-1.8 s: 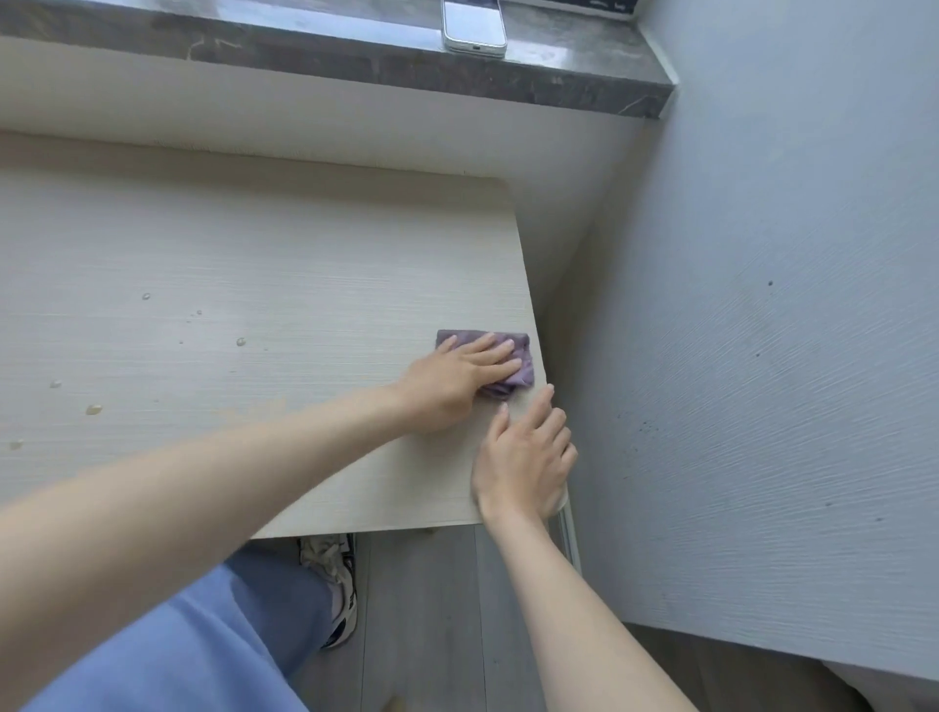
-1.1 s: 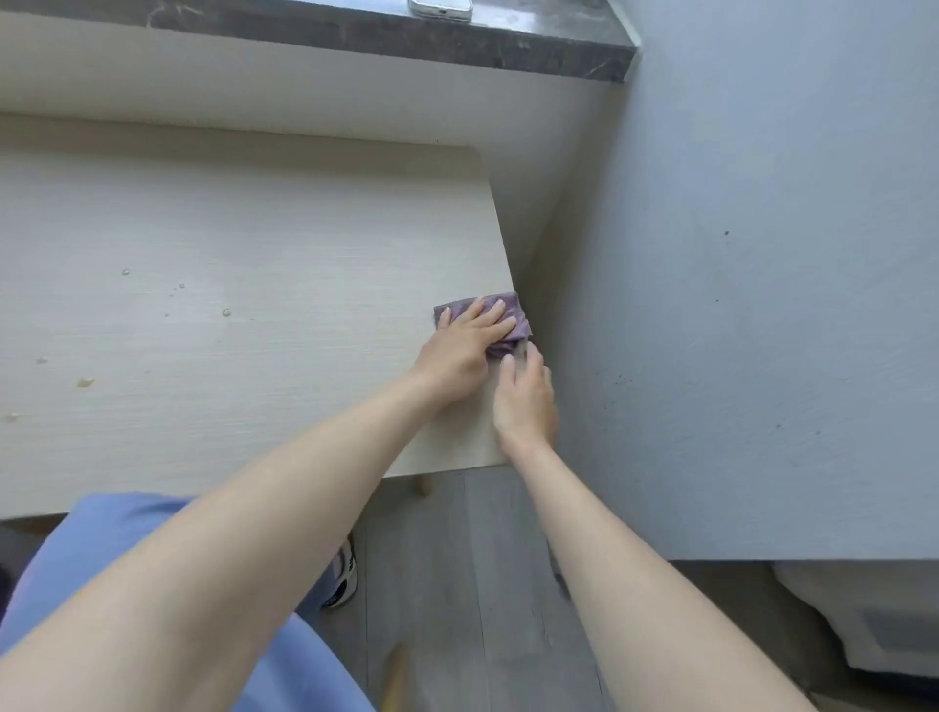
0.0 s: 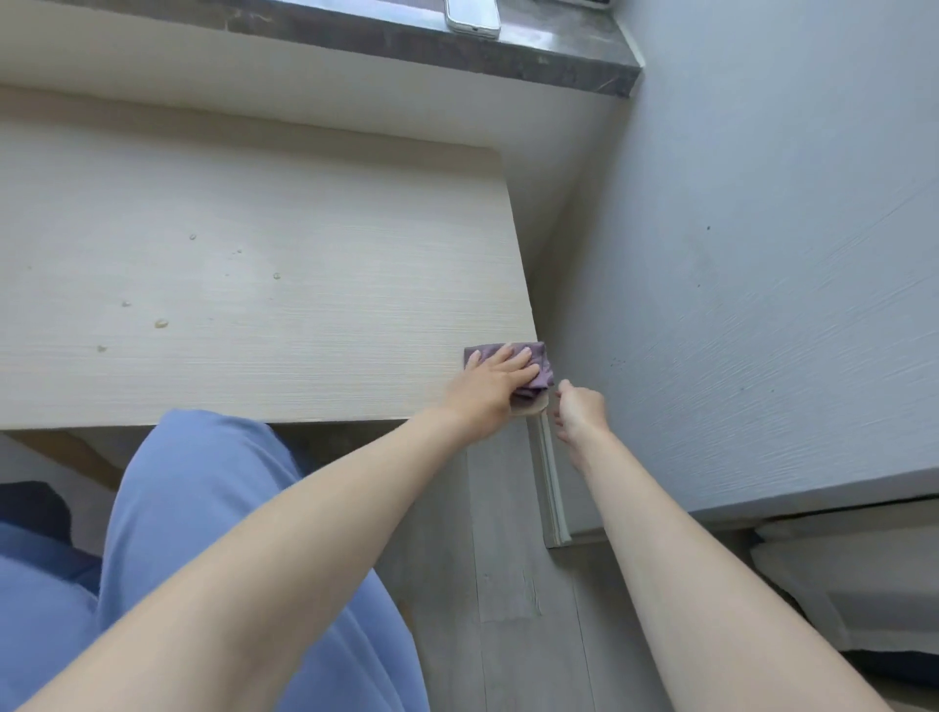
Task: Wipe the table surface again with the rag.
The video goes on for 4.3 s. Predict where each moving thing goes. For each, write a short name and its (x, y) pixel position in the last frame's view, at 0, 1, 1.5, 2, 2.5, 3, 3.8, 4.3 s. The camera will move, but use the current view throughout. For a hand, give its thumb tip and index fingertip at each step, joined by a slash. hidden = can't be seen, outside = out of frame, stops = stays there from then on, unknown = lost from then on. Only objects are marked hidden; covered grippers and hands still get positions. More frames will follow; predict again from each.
purple rag: (511, 370) (423, 370) (405, 361) (340, 358) (354, 346) (346, 308) (283, 289) (339, 293)
left hand: (502, 383)/(539, 357) (342, 370)/(370, 313) (292, 356)/(293, 319) (277, 352)/(295, 320) (262, 346)/(288, 314) (255, 298)/(256, 270) (254, 317)/(217, 269) (254, 319)/(223, 268)
right hand: (562, 388)/(540, 401) (437, 348)/(448, 337) (410, 368)/(409, 319) (342, 371)/(348, 317) (344, 343)/(351, 301) (319, 314)/(347, 279) (272, 294)/(284, 257) (329, 298)/(344, 261)

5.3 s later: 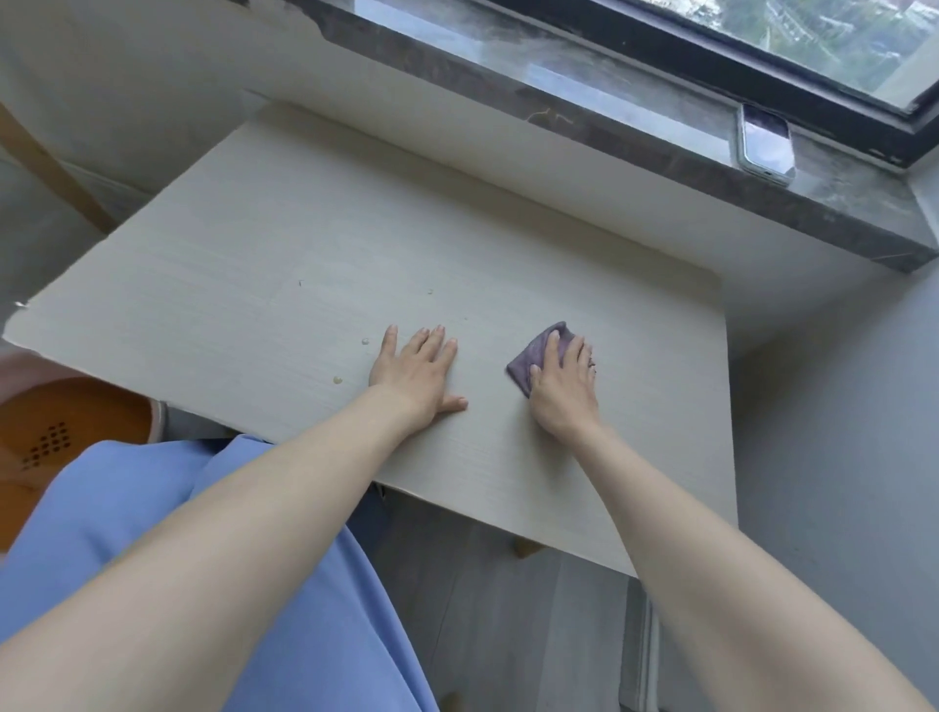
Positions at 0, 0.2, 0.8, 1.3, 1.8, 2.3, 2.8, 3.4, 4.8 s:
purple rag: (549, 361) (559, 345) (540, 322) (569, 305) (561, 289) (578, 280) (598, 269) (575, 251) (595, 273)
left hand: (469, 391)/(453, 328) (471, 363)/(441, 292) (496, 341)/(469, 265) (503, 261)/(489, 234) (516, 262)/(503, 237) stops
right hand: (541, 363)/(561, 332) (550, 346)/(574, 319) (536, 321)/(551, 291) (562, 304)/(577, 281) (555, 287)/(569, 264) (574, 277)/(581, 252) (581, 270)/(599, 245) (566, 258)/(567, 228) (603, 283)/(594, 257)

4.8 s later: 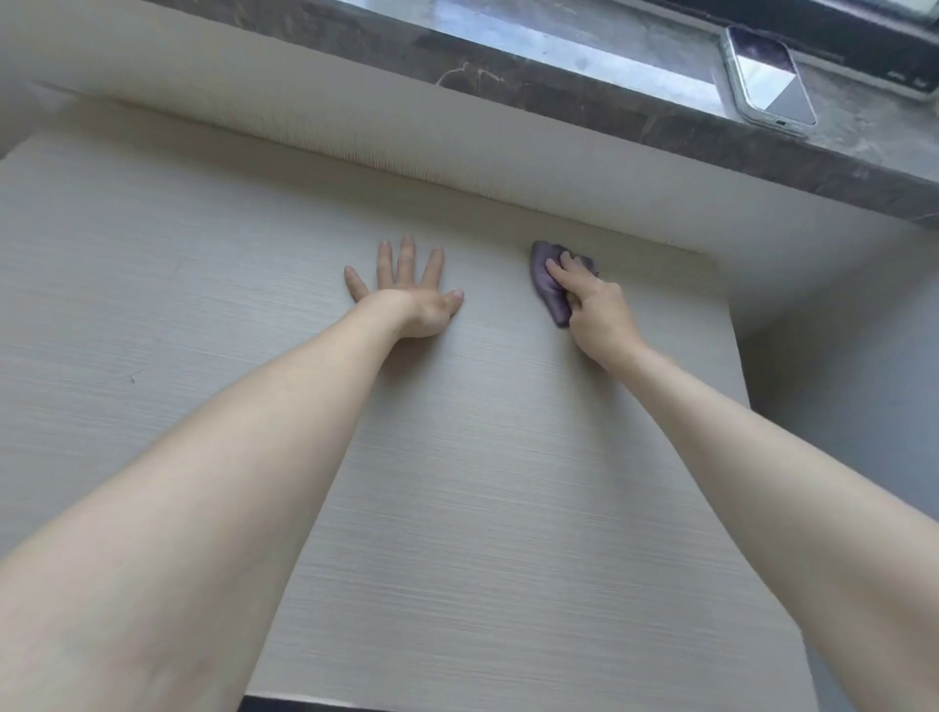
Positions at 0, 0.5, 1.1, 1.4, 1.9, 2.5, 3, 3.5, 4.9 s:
purple rag: (562, 280) (532, 268) (526, 333) (556, 371) (557, 388) (552, 394) (524, 414) (544, 450) (526, 647)
left hand: (456, 286)/(437, 246) (456, 286)/(436, 248) (440, 335)/(433, 285) (493, 414)/(471, 334) (500, 428)/(493, 341) (469, 465)/(459, 361) (471, 466)/(461, 361) (473, 463)/(463, 357) (426, 644)/(427, 513)
right hand: (574, 293)/(557, 260) (534, 284)/(522, 240) (545, 359)/(521, 297) (573, 403)/(554, 335) (564, 417)/(552, 347) (553, 424)/(550, 354) (517, 437)/(520, 370) (549, 471)/(538, 401) outside/(530, 597)

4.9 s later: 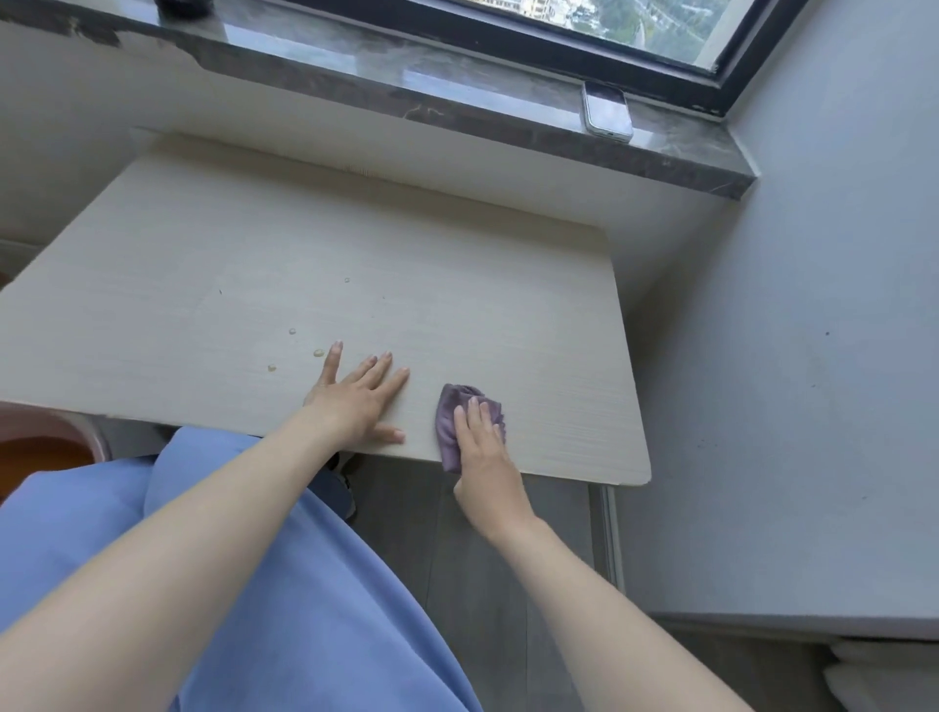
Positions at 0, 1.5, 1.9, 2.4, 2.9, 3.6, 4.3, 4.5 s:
purple rag: (467, 424) (366, 399) (354, 408) (349, 374) (355, 366) (382, 313) (382, 283) (399, 265)
left hand: (407, 426)/(405, 358) (314, 409)/(220, 340) (314, 417)/(216, 349) (289, 414)/(211, 344) (303, 393)/(222, 319) (311, 298)/(288, 270) (328, 257)/(309, 231) (331, 258)/(310, 230)
right hand: (467, 465)/(467, 394) (376, 421)/(355, 369) (369, 437)/(343, 378) (354, 409)/(349, 346) (369, 397)/(354, 338) (392, 337)/(375, 291) (384, 305)/(379, 259) (400, 288)/(398, 245)

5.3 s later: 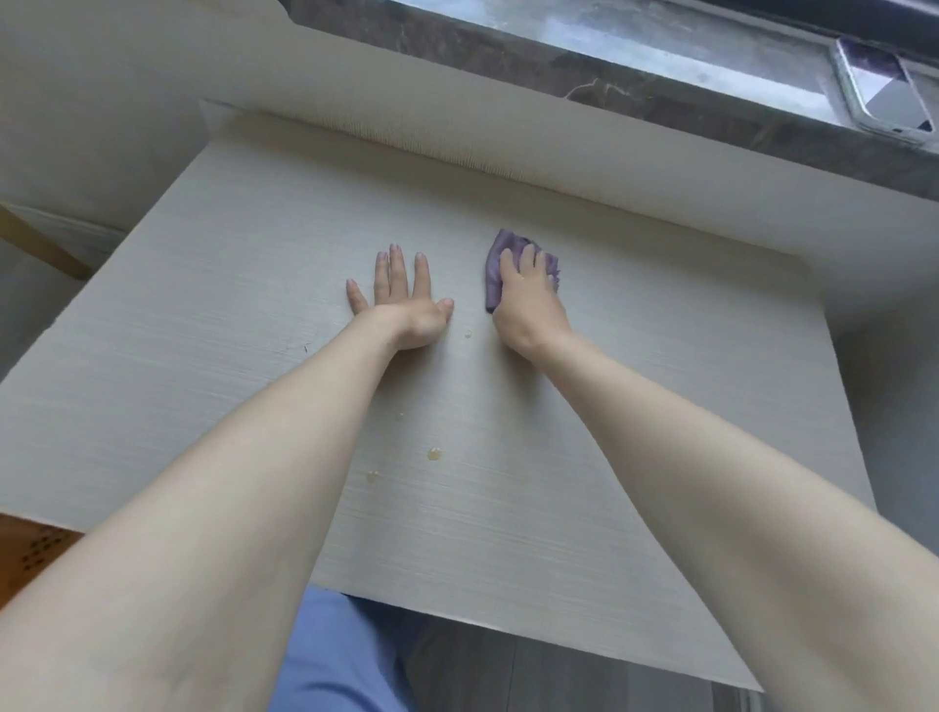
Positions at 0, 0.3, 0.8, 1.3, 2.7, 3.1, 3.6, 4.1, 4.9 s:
purple rag: (518, 272) (531, 255) (538, 232) (550, 209) (517, 199) (497, 231) (524, 244) (512, 245) (484, 299)
right hand: (510, 296)/(513, 247) (523, 277)/(528, 229) (536, 256)/(536, 217) (533, 230)/(548, 190) (514, 209)/(507, 183) (502, 247)/(482, 211) (542, 253)/(517, 215) (508, 261)/(496, 226) (492, 317)/(471, 273)

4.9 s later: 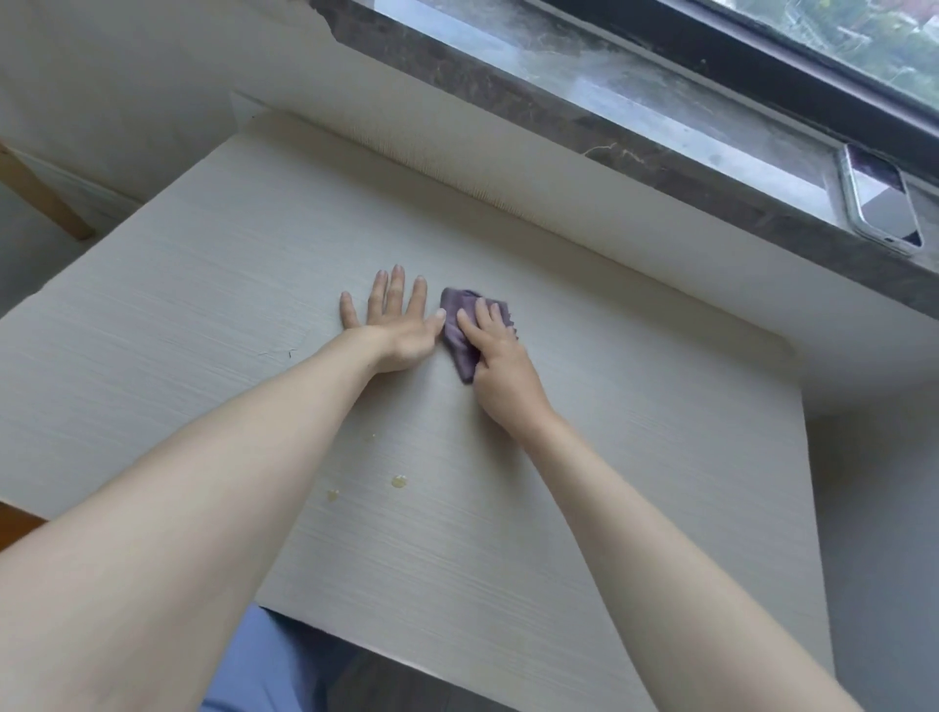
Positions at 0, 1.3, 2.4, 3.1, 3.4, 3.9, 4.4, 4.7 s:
purple rag: (475, 332) (449, 383) (419, 441) (401, 455) (415, 436) (383, 484) (362, 521) (319, 541)
left hand: (437, 309)/(419, 275) (383, 334)/(370, 283) (388, 336)/(369, 280) (358, 359)/(333, 299) (297, 410)/(259, 352) stops
right hand: (481, 351)/(467, 304) (460, 398)/(435, 346) (448, 464)/(400, 408) (405, 477)/(390, 412) (415, 461)/(408, 394) (381, 518)/(373, 446) (380, 550)/(353, 475) (335, 572)/(299, 495)

